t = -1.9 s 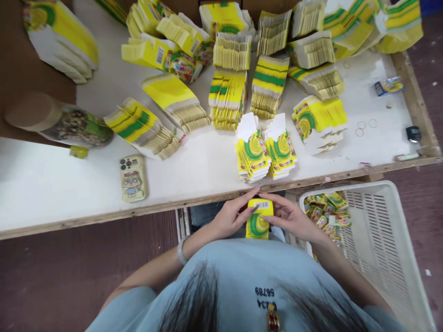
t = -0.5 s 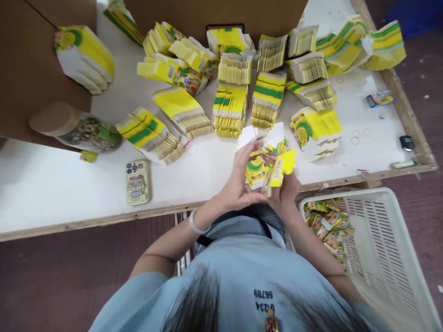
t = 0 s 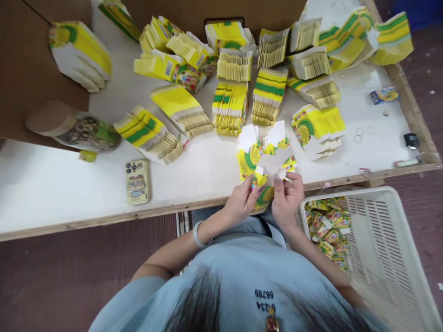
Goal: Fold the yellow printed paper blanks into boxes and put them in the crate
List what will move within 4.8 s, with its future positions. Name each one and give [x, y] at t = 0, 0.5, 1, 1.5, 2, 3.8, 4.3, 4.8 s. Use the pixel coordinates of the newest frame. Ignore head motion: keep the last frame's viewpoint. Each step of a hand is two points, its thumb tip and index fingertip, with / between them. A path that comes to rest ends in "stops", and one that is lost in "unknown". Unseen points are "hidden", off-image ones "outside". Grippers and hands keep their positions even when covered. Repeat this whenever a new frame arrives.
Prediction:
yellow printed paper box: [267, 187] [254, 220] [248, 222] [268, 219] hidden hidden hidden hidden
yellow printed paper box: [250, 155] [250, 155] [250, 155] [250, 155] [251, 150] [261, 223] [262, 225] [288, 221]
left hand: [261, 190]/[263, 177] [249, 207]/[254, 201] [244, 206]/[251, 195] [253, 177]/[255, 165] [247, 120]/[247, 120] [252, 206]/[255, 187] [258, 207]/[259, 198] [255, 174]/[256, 166]
right hand: [274, 179]/[277, 177] [264, 204]/[258, 207] [251, 218]/[249, 193] [281, 202]/[274, 193] [314, 187]/[336, 168] [270, 212]/[266, 202] [264, 225]/[261, 205] [304, 208]/[295, 200]

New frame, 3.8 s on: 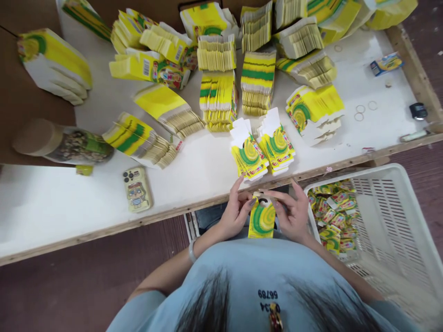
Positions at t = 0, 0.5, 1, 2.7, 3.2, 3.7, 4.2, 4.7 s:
yellow printed paper box: [262, 218] [264, 220] [290, 212] hidden hidden hidden hidden hidden
yellow printed paper box: [248, 151] [248, 151] [248, 151] [266, 165] [271, 169] [265, 191] [260, 221] [260, 221]
left hand: [251, 202]/[253, 182] [257, 202]/[258, 193] [251, 169]/[251, 160] [269, 192]/[259, 146] [266, 189]/[269, 160] [261, 194]/[253, 162] [254, 209]/[259, 191] [254, 206]/[262, 190]
right hand: [271, 206]/[265, 196] [266, 219]/[261, 200] [305, 198]/[295, 190] [274, 168]/[267, 146] [288, 163]/[272, 152] unknown

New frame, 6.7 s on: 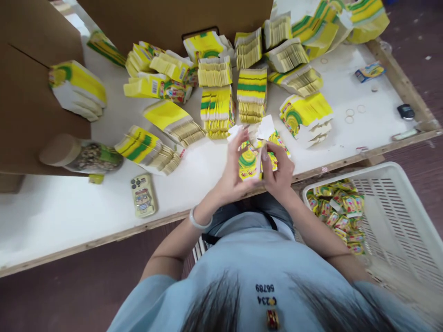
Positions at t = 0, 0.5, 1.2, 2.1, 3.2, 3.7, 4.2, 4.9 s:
yellow printed paper box: [253, 162] [263, 175] [260, 220] [271, 217] hidden hidden hidden hidden
yellow printed paper box: hidden [245, 153] [245, 153] [245, 153] [255, 166] [265, 172] [258, 207] [264, 218]
left hand: [259, 179]/[251, 135] [259, 179]/[264, 168] [251, 204]/[254, 189] [251, 176]/[250, 158] [251, 188]/[245, 147] [265, 185]/[264, 164] [251, 199]/[242, 180] [251, 203]/[263, 200]
right hand: [263, 159]/[258, 147] [271, 163]/[266, 158] [269, 203]/[265, 195] [288, 199]/[278, 193] [262, 167]/[251, 151] [274, 167]/[265, 156] unknown

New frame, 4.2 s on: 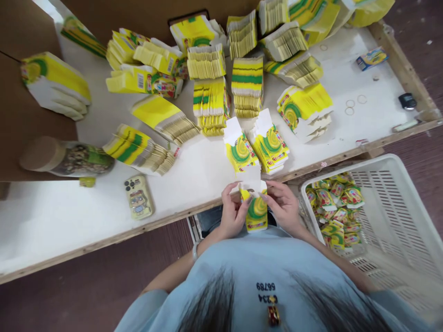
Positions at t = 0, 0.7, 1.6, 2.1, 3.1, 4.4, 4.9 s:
yellow printed paper box: [256, 207] [263, 218] [309, 198] hidden hidden hidden hidden
yellow printed paper box: [240, 148] [240, 148] [242, 149] [236, 138] [243, 173] [263, 210] [275, 208]
left hand: [249, 199]/[239, 179] [250, 203]/[261, 199] [234, 135]/[225, 122] [222, 118]/[217, 129] unknown

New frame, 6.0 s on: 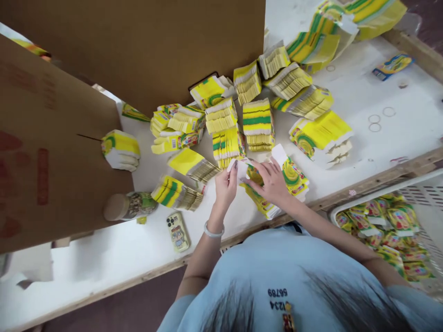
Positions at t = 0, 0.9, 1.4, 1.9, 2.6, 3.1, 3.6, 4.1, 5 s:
yellow printed paper box: [252, 176] [265, 182] [264, 202] [264, 216] [262, 221] [250, 218] [212, 197] stops
yellow printed paper box: [291, 172] [291, 172] [291, 172] [291, 172] [291, 172] [291, 172] [285, 175] [277, 189] [268, 205]
left hand: [235, 167]/[237, 177] [270, 204]/[256, 166] [258, 203]/[265, 195] [261, 216]/[254, 194] [257, 210]/[264, 198] [242, 204]/[246, 190] [239, 193]/[237, 184] [277, 212]/[277, 205] [261, 205]/[270, 200]
right hand: [245, 180]/[246, 165] [267, 176]/[253, 165] [266, 191]/[272, 178] [268, 205]/[272, 199] [267, 222]/[261, 203] [281, 186]/[280, 181] [291, 172]/[300, 182] [276, 193]/[276, 184] [272, 200]/[275, 188]

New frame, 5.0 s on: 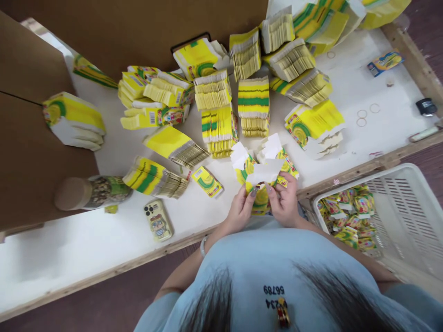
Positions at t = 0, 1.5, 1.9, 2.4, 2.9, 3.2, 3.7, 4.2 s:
yellow printed paper box: [262, 192] [264, 210] [259, 210] [214, 175] stops
yellow printed paper box: [280, 161] [280, 161] [280, 161] [281, 165] [271, 181] [267, 184] [262, 193] [263, 212]
left hand: [256, 192]/[264, 187] [258, 196]/[263, 184] [247, 195]/[253, 180] [220, 177]/[217, 165] [273, 198]/[274, 190] [272, 207]/[268, 173] [257, 193]/[249, 170] [250, 196]/[252, 178]
right hand: [268, 187]/[270, 175] [263, 207]/[260, 187] [271, 197]/[257, 191] [281, 155]/[290, 159] [273, 179]/[274, 172] [270, 180]/[258, 174] [267, 184]/[273, 168] [271, 197]/[264, 187]

